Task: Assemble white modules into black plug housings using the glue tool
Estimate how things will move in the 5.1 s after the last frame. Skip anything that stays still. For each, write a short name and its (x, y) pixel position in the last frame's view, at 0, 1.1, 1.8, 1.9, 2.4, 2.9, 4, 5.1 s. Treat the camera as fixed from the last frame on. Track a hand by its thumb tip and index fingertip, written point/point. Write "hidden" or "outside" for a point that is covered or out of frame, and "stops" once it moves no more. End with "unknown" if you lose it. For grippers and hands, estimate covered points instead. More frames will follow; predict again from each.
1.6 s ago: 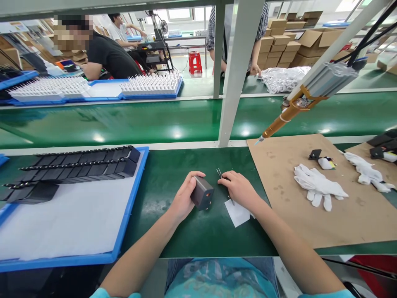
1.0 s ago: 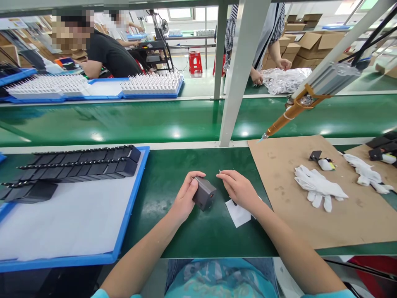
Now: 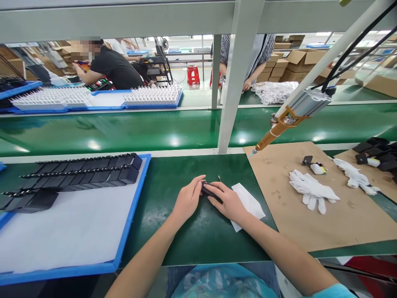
closed black plug charger: (207, 189) (201, 198) (208, 185) (206, 190) (205, 195) (205, 195) (208, 192) (212, 186)
left hand: (202, 183)/(206, 176) (189, 173)/(193, 170) (216, 199)/(205, 171) (216, 198)/(206, 175) (218, 204)/(202, 183) (218, 204)/(200, 185) (212, 199)/(206, 182) (213, 196)/(207, 177)
right hand: (210, 197)/(205, 186) (210, 202)/(203, 194) (216, 183)/(208, 179) (214, 185)/(204, 184) (214, 189)/(206, 195) (212, 190)/(202, 199) (214, 188)/(208, 187) (214, 192)/(219, 180)

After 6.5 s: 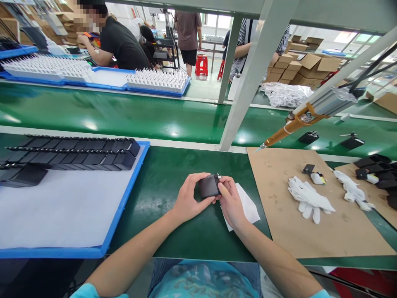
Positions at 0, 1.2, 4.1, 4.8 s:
left hand: (211, 196)/(208, 177) (202, 176)/(200, 177) (134, 178)/(132, 181) (139, 188)/(136, 187)
right hand: (220, 183)/(220, 183) (218, 191)/(217, 178) (204, 199)/(197, 197) (204, 195)/(198, 188)

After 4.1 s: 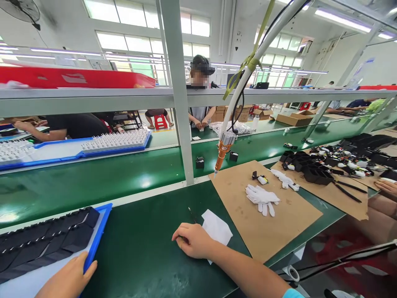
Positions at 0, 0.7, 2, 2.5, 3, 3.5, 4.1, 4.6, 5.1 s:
gold and silver glue dispenser: (226, 143) (226, 143) (226, 143) (226, 143) (226, 143) (226, 143) (226, 148) (221, 179) (203, 194)
black plug housing with white module: (200, 162) (200, 162) (200, 162) (200, 162) (200, 162) (136, 221) (140, 283) (139, 272) (151, 270)
black plug housing with white module: (233, 156) hidden hidden hidden (193, 181) (171, 206) stops
left hand: (93, 257)/(90, 262) (100, 267)/(95, 270) (116, 266)/(124, 253) (115, 266)/(124, 257) (119, 262)/(123, 247) (163, 217)/(157, 195) (173, 288)/(169, 235) (159, 266)/(161, 254) (176, 269)/(171, 253)
right hand: (179, 241)/(172, 243) (178, 237)/(171, 232) (181, 182)/(185, 180) (197, 165)/(199, 162) (191, 186)/(193, 168) (180, 203)/(182, 189) (219, 171)/(226, 154) (213, 200)/(206, 188) (193, 222)/(185, 207)

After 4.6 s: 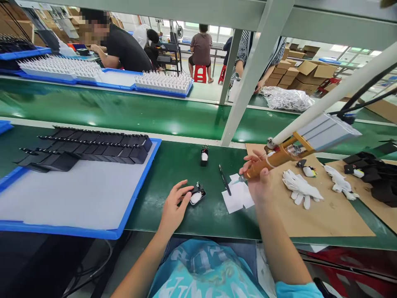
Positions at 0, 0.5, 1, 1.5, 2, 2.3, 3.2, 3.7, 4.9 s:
gold and silver glue dispenser: (292, 149) (278, 155) (296, 145) (286, 112) stops
black plug housing with white module: (197, 195) (199, 198) (200, 197) (214, 188) (210, 183) (213, 182) (212, 183) (214, 187) (206, 174)
left hand: (191, 194)/(192, 187) (202, 202)/(199, 190) (202, 202)/(197, 181) (204, 191)/(214, 177) (212, 190)/(210, 173) (213, 189)/(211, 173) (214, 187)/(210, 177) (216, 193)/(215, 178) (209, 179)/(209, 169)
right hand: (264, 167)/(255, 152) (247, 178)/(234, 161) (248, 165)/(264, 151) (229, 185)/(231, 170) (230, 179)/(223, 185) (232, 181)/(226, 182) (226, 179)/(219, 178) (225, 177)/(216, 171) (202, 147)/(195, 147)

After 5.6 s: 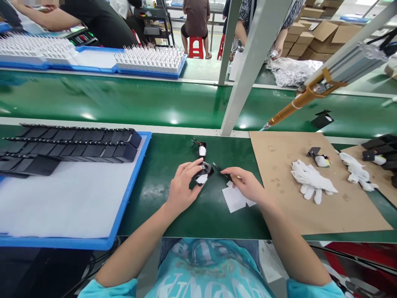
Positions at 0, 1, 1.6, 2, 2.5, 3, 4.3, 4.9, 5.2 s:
black tweezers: (227, 175) (241, 193) (243, 192) (247, 185) (245, 183) (247, 183) (240, 184) (240, 181) (250, 166)
black plug housing with white module: (203, 175) (208, 179) (208, 180) (208, 181) (211, 186) (210, 185) (211, 187) (211, 185) (210, 180)
left hand: (202, 179)/(204, 169) (204, 182)/(210, 172) (206, 183)/(211, 174) (209, 187)/(210, 173) (211, 191)/(215, 179) (211, 191)/(214, 178) (213, 196)/(214, 178) (215, 196)/(215, 177) (212, 188)/(211, 172)
right hand: (232, 175)/(222, 174) (235, 193)/(230, 194) (235, 191)/(231, 193) (242, 187)/(238, 185) (242, 182)/(239, 185) (244, 182)/(241, 185) (239, 182)/(235, 185) (239, 179)/(235, 183) (256, 169)/(248, 167)

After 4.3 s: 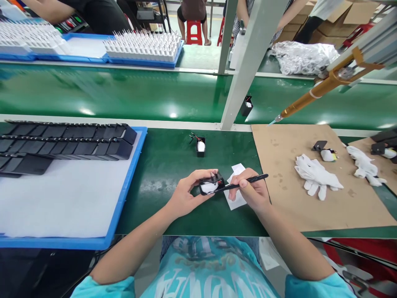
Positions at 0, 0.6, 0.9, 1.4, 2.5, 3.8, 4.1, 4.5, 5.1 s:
black tweezers: (241, 183) (241, 179) (252, 164) (229, 156) hidden hidden hidden hidden hidden
gold and silver glue dispenser: (342, 72) (342, 72) (342, 72) (342, 72) (342, 72) (356, 149) hidden hidden hidden
black plug housing with white module: (210, 185) (210, 184) (209, 178) (200, 170) (200, 170) (205, 180) (206, 181) (206, 181) (209, 184)
black plug housing with white module: (246, 107) (246, 107) (246, 107) (246, 107) (215, 147) (218, 150) stops
left hand: (212, 195)/(212, 177) (214, 195)/(214, 175) (211, 187)/(209, 170) (205, 177)/(203, 163) (203, 175)/(203, 162) (210, 186)/(211, 172) (211, 188)/(211, 173) (211, 187)/(211, 174) (214, 190)/(210, 177)
right hand: (240, 181)/(236, 184) (240, 177)/(236, 182) (258, 167)/(249, 164) (236, 167)/(224, 158) (217, 150)/(217, 130) (273, 169)/(255, 151) (276, 173)/(253, 157) (277, 175)/(255, 154) (263, 174)/(240, 152)

